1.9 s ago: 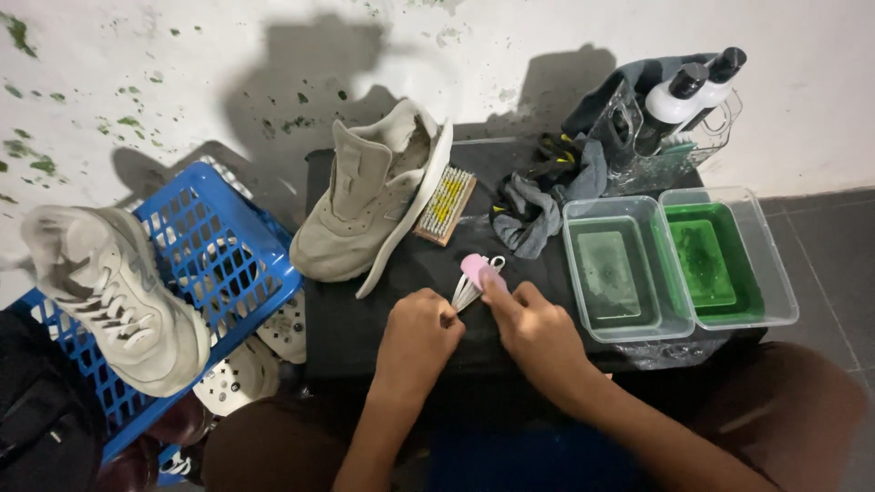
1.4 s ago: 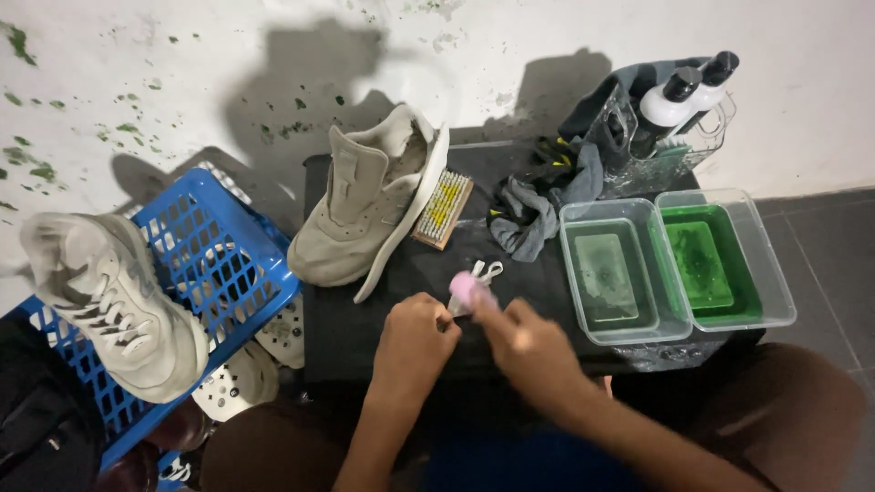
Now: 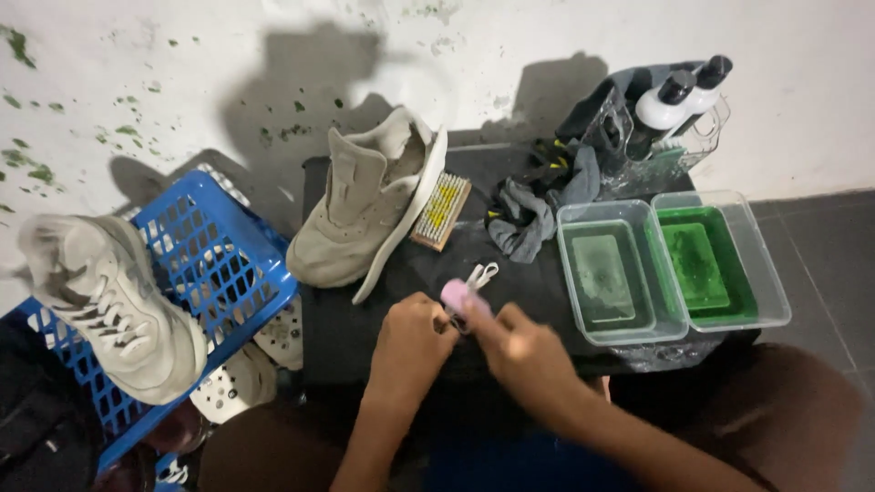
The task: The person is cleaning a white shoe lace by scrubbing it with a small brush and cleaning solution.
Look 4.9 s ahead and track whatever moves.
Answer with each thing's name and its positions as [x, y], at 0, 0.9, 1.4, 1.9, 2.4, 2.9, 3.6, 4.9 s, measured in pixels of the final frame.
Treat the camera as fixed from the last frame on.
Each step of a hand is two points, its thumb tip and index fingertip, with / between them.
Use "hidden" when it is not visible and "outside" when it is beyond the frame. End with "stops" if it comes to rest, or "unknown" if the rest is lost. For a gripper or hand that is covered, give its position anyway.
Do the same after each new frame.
small pink brush: [461, 299] [466, 298] [467, 293] [482, 272] [461, 302] [471, 278] [461, 298] [480, 276]
right hand: [490, 320]/[473, 291] [494, 318]/[473, 283] [479, 333]/[462, 302] [493, 299]/[487, 269] [491, 330]/[467, 297] [483, 326]/[468, 291] [488, 325]/[470, 296] [490, 298]/[486, 283]

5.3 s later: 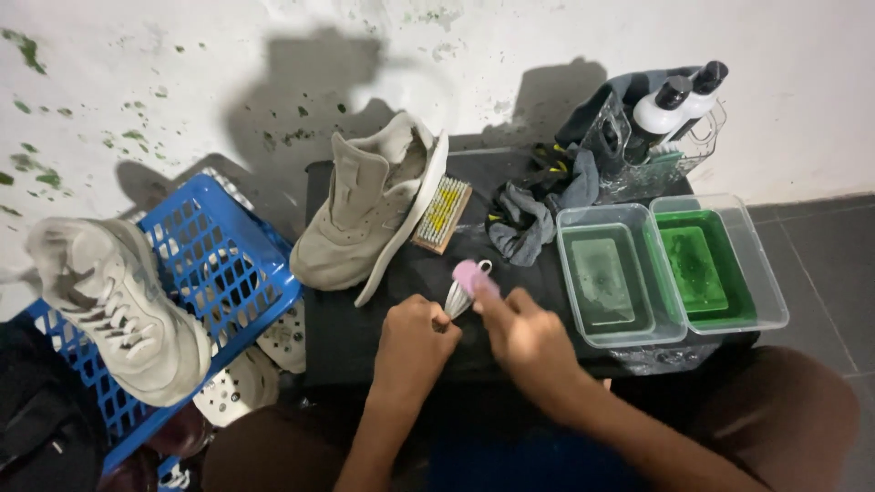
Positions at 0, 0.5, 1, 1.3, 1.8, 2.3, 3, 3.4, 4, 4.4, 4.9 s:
small pink brush: [473, 282] [480, 281] [455, 308] [459, 309] [475, 280] [478, 272] [474, 278] [469, 294] [518, 267] [506, 272] [493, 270]
white shoelace: [458, 298] [462, 296] [466, 286] [469, 288] [460, 294] [461, 294] [458, 299] [455, 302] [463, 268] [466, 252] [497, 267]
left hand: [456, 336]/[454, 339] [454, 331]/[450, 336] [454, 329]/[446, 336] [452, 332]/[448, 335] [457, 331]/[450, 338] [454, 331]/[448, 340] [449, 335]/[441, 342] [450, 333]/[443, 334] [450, 285]/[449, 271] [450, 264]/[444, 254] [488, 277]/[482, 273]
right hand: [482, 327]/[471, 292] [492, 304]/[487, 274] [488, 337]/[465, 309] [489, 335]/[470, 304] [485, 329]/[470, 301] [487, 301]/[481, 274] [482, 329]/[471, 293] [491, 314]/[478, 294] [505, 318]/[517, 262] [482, 337]/[492, 281] [509, 294]/[490, 281]

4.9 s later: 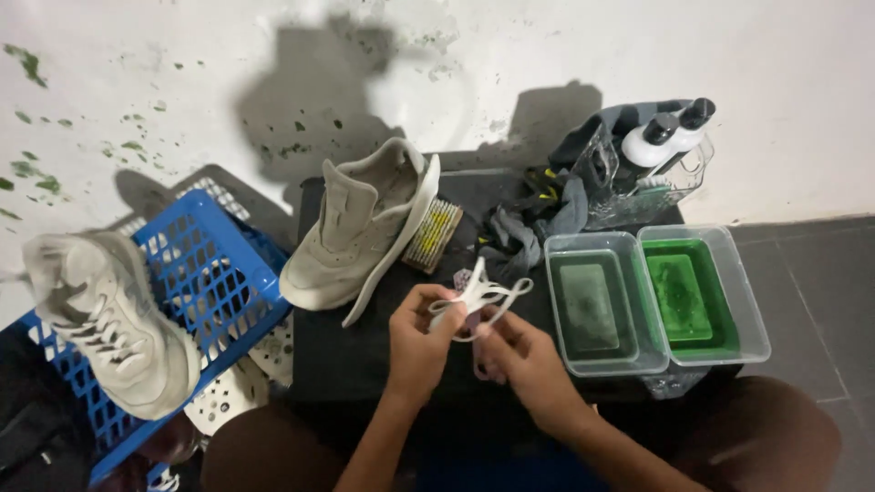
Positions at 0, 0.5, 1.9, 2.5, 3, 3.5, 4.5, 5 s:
white shoelace: [477, 297] [502, 299] [482, 316] [492, 326] [493, 325] [478, 321] [484, 313] [493, 309]
left hand: [467, 307]/[462, 303] [491, 326]/[492, 310] [474, 324]/[475, 309] [497, 343]/[495, 328] [501, 345]/[493, 331] [491, 340]/[482, 311] [487, 330]/[487, 315] [493, 327]/[494, 311]
right hand: [487, 325]/[471, 309] [497, 318]/[486, 313] [489, 336]/[486, 313] [505, 327]/[491, 306] [514, 315]/[493, 301] [489, 341]/[482, 326] [496, 333]/[485, 308] [509, 324]/[495, 309]

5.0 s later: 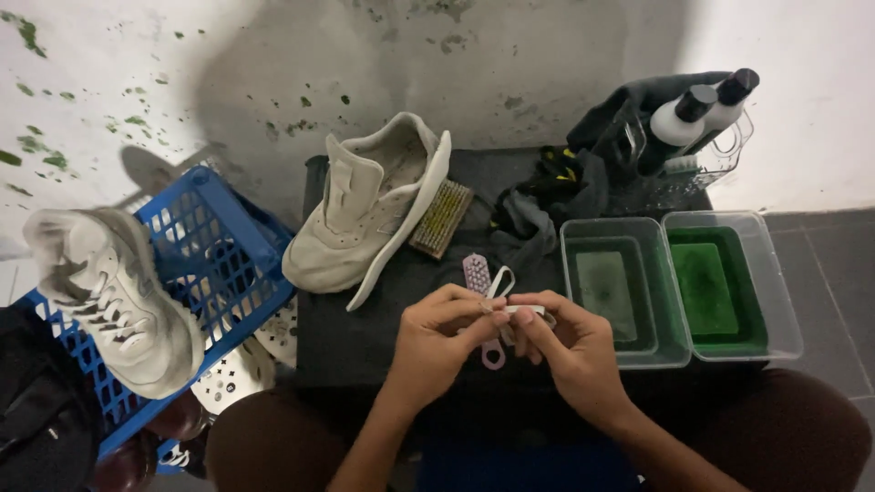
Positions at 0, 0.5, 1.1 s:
white shoelace: [503, 301] [501, 287] [509, 283]
left hand: [502, 321]/[504, 303] [508, 304]/[513, 283] [497, 233]/[505, 235]
right hand: [520, 317]/[506, 301] [506, 313]/[503, 266] [505, 284]/[495, 253]

